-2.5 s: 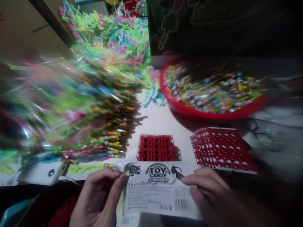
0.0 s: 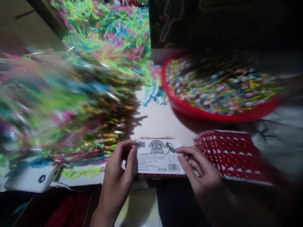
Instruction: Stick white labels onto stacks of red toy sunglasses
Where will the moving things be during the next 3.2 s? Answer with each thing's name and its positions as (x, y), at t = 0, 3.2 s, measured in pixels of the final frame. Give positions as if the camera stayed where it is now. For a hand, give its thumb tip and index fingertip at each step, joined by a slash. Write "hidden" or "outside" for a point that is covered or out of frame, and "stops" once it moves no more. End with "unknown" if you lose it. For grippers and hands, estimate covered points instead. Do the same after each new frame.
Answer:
white Toy Candy label: (159, 156) (157, 174)
red plastic grid tray: (157, 138) (157, 173)
right hand: (180, 154)/(175, 154) (161, 222)/(167, 176)

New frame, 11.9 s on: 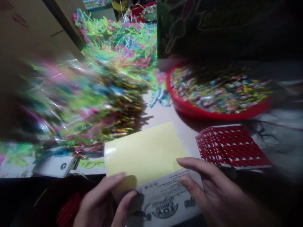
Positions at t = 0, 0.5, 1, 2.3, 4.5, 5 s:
yellow label backing sheet: (149, 167) (141, 192) (129, 226) (133, 224) hidden (146, 199)
white Toy Candy label: (163, 203) (150, 220) outside outside (186, 217) (174, 189)

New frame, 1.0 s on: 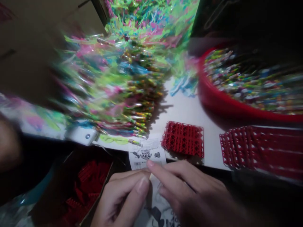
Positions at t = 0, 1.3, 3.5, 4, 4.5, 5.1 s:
yellow label backing sheet: (154, 199) (156, 198) hidden (159, 178) stops
white Toy Candy label: (159, 211) (162, 203) (225, 209) (201, 178) (189, 163) (192, 151)
left hand: (146, 179)/(154, 184) (149, 175)/(158, 195) unknown
right hand: (159, 193)/(142, 167) (168, 186)/(153, 175) (221, 186)/(225, 203) unknown

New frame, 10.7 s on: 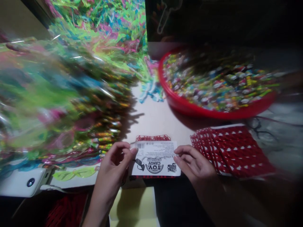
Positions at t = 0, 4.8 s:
white Toy Candy label: (155, 158) (127, 155)
red plastic grid tray: (153, 138) (146, 205)
left hand: (138, 147)/(131, 149) (109, 202)/(101, 177)
right hand: (173, 154)/(175, 154) (185, 210)/(181, 165)

